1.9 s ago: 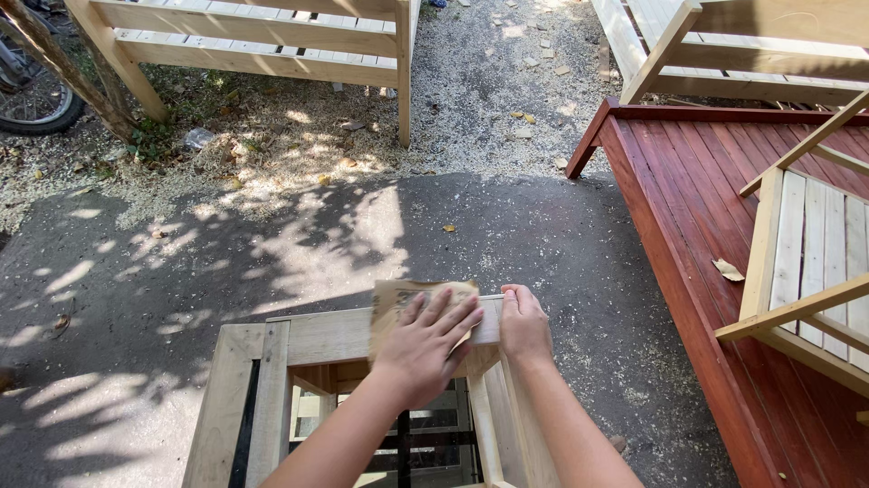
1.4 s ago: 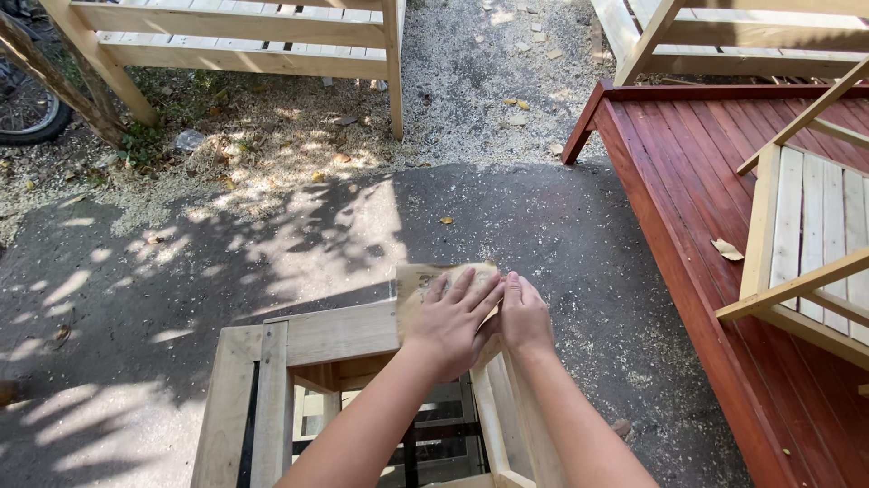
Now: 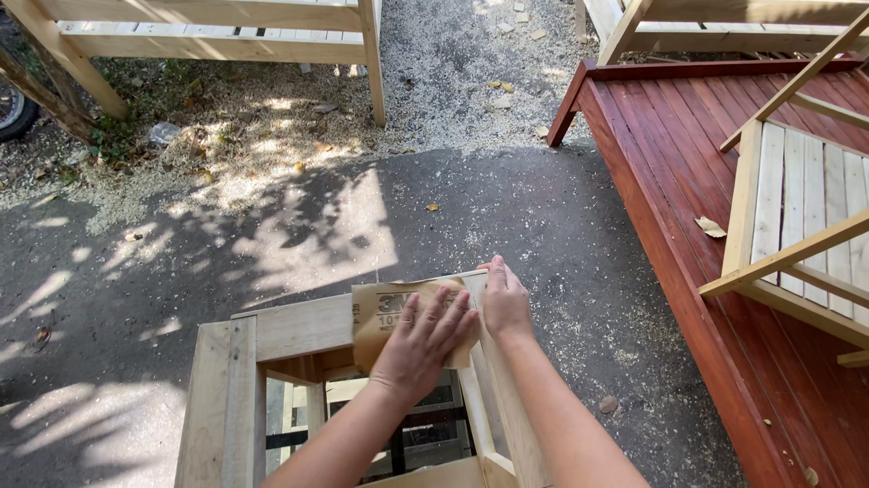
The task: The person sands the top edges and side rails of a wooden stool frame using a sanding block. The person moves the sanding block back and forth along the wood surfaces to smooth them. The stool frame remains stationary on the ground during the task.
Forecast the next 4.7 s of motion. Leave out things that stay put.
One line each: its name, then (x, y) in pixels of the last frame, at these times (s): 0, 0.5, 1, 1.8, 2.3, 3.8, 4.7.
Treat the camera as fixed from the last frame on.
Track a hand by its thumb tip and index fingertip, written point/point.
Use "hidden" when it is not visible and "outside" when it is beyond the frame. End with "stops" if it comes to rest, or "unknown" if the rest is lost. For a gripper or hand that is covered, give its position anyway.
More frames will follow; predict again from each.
brown sandpaper sheet: (407, 323) (358, 332) (360, 327) (395, 324) (392, 324) (411, 317) (367, 313)
left hand: (446, 349)/(471, 308) (418, 355)/(440, 312) (408, 356)/(437, 319) (442, 348)/(460, 305) (436, 337)/(445, 294) (457, 332)/(466, 290) (423, 333)/(429, 282)
right hand: (499, 258)/(480, 270) (496, 260)/(484, 266) (493, 267)/(489, 269) (493, 265)/(491, 266) (490, 272)/(493, 267) (481, 286)/(494, 274) (479, 285)/(505, 272)

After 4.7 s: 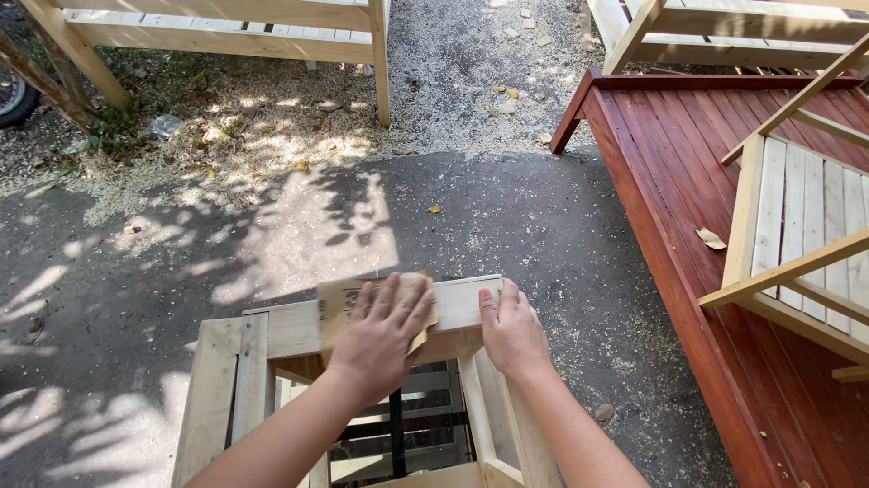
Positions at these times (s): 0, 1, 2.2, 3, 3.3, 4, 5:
brown sandpaper sheet: (373, 314) (397, 318) (442, 288) (427, 313) (417, 323) (438, 296) (395, 291)
left hand: (428, 337)/(436, 286) (452, 347)/(463, 302) (498, 307)/(500, 267) (483, 344)/(492, 293) (481, 347)/(489, 301) (491, 326)/(507, 278) (450, 296)/(448, 259)
right hand: (484, 290)/(510, 277) (490, 281)/(504, 276) (509, 285)/(507, 282) (507, 285)/(499, 287) (514, 284)/(498, 292) (509, 285)/(502, 285) (480, 294)/(499, 282)

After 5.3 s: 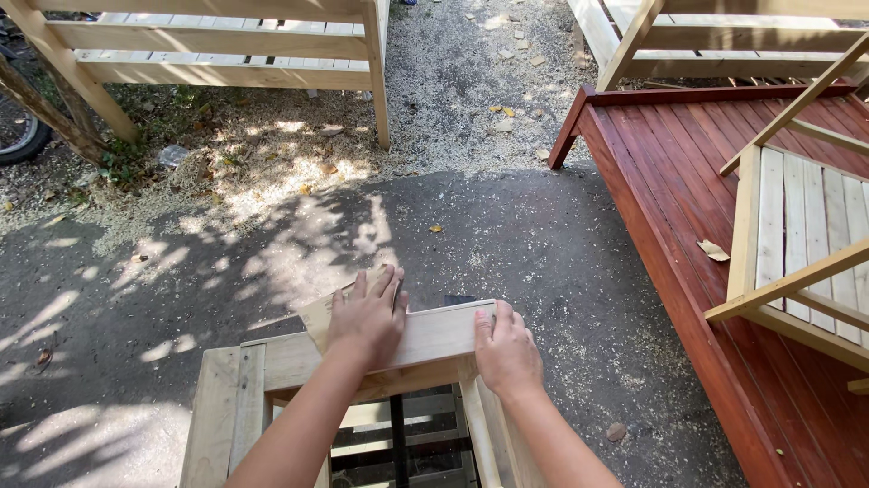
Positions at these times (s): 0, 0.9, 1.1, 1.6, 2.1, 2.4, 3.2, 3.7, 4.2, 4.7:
brown sandpaper sheet: (346, 308) (361, 316) (349, 351) (351, 363) (346, 350) (413, 305) (411, 315) (433, 310) (425, 310) (392, 317)
left hand: (402, 298)/(396, 270) (418, 318)/(410, 281) (409, 362)/(406, 315) (407, 373)/(414, 331) (400, 355)/(402, 311) (463, 310)/(465, 280) (456, 328)/(464, 296) (473, 330)/(488, 298) (469, 325)/(475, 291) (430, 327)/(433, 295)
right hand: (481, 312)/(502, 301) (482, 310)/(503, 300) (484, 309)/(505, 302) (483, 308)/(503, 302) (479, 308)/(497, 302) (487, 302)/(494, 298) (487, 297)/(491, 294) (490, 298)/(488, 299) (483, 296)/(479, 293) (480, 296)/(481, 295)

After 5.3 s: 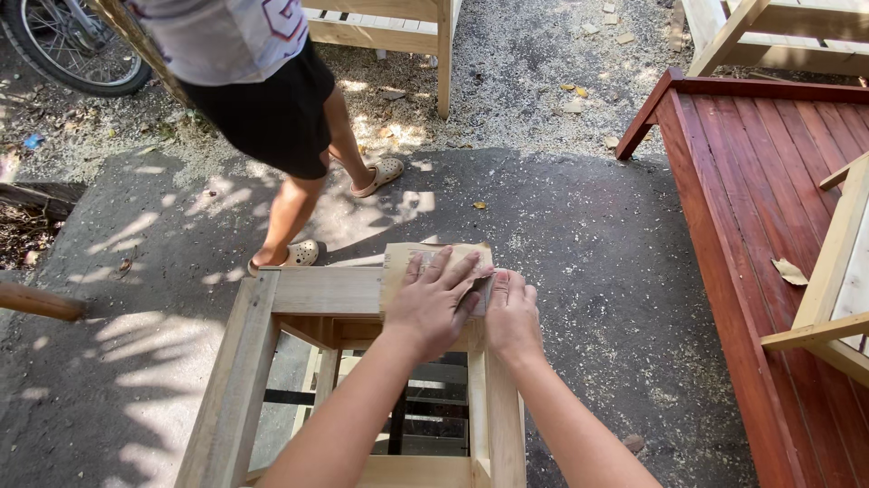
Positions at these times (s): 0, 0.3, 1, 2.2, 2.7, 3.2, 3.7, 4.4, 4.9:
brown sandpaper sheet: (432, 278) (319, 273) (432, 279) (456, 271) (410, 278) (351, 278) (361, 260) (376, 272) (422, 263)
left hand: (472, 298)/(483, 268) (371, 275)/(376, 243) (470, 300)/(485, 270) (497, 305)/(513, 271) (442, 324)/(464, 284) (390, 297)/(400, 267) (409, 275)/(404, 243) (430, 276)/(432, 249) (467, 275)/(468, 242)
right hand: (502, 272)/(507, 269) (502, 276)/(509, 274) (519, 271)/(522, 273) (531, 265)/(534, 268) (536, 260)/(546, 264) (533, 262)/(537, 266) (529, 260)/(530, 269) (526, 261)/(531, 269) (521, 261)/(526, 270)

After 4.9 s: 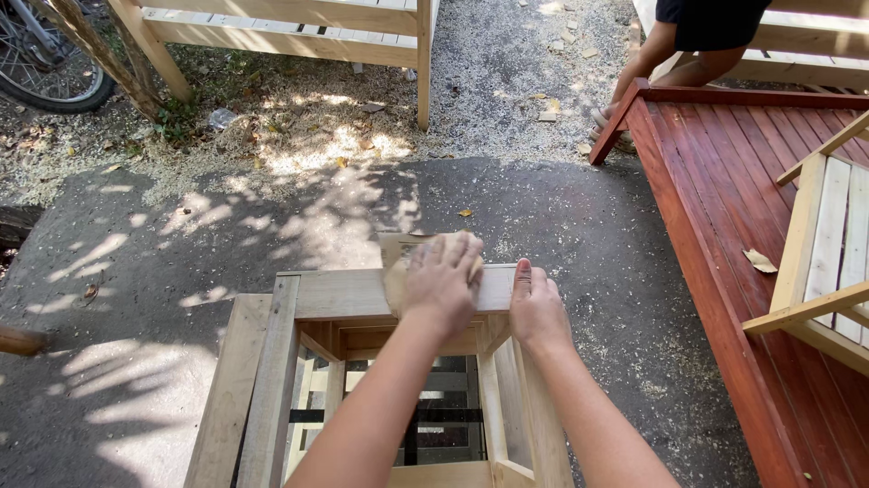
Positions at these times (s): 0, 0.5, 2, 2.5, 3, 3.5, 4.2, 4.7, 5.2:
brown sandpaper sheet: (426, 268) (455, 291) (293, 307) (301, 286) (282, 326) (306, 327) (288, 294) (289, 287) (293, 294)
left hand: (474, 277)/(471, 245) (516, 310)/(520, 264) (352, 314)/(349, 271) (348, 316)/(349, 273) (340, 339)/(320, 290) (324, 366)/(301, 324) (349, 281)/(326, 243) (346, 278)/(322, 244) (342, 285)/(320, 250)
right hand: (525, 261)/(527, 271) (530, 264)/(530, 269) (445, 268)/(461, 265) (430, 258)/(451, 269) (429, 261)/(450, 276) stops

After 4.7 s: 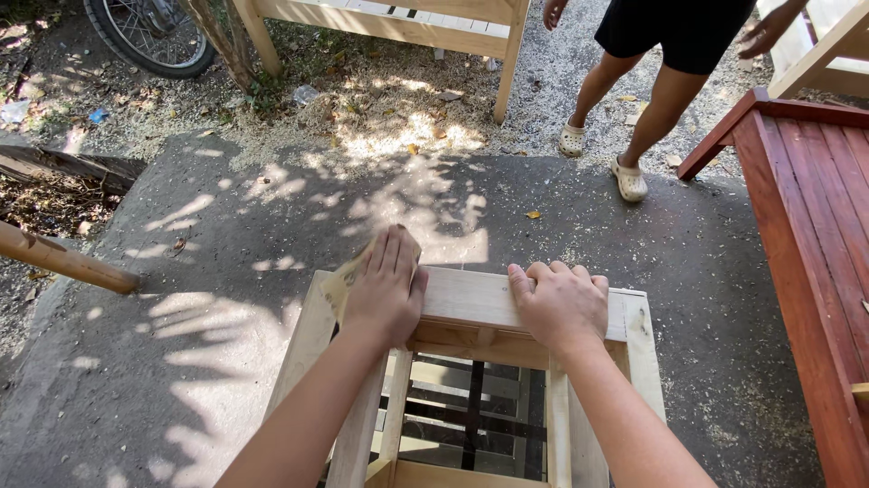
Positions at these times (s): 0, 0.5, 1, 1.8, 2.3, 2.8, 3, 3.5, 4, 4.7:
brown sandpaper sheet: (367, 271) (370, 279) (375, 283) (352, 330) (353, 319) (352, 324) (362, 290) (358, 296) (355, 306) (382, 267)
left hand: (422, 271)/(401, 232) (418, 277)/(399, 239) (422, 278)/(402, 233) (413, 346)/(396, 295) (415, 342)/(398, 291) (412, 351)/(402, 299) (415, 301)/(404, 257) (410, 310)/(399, 262) (409, 322)/(398, 274) (450, 277)/(441, 235)

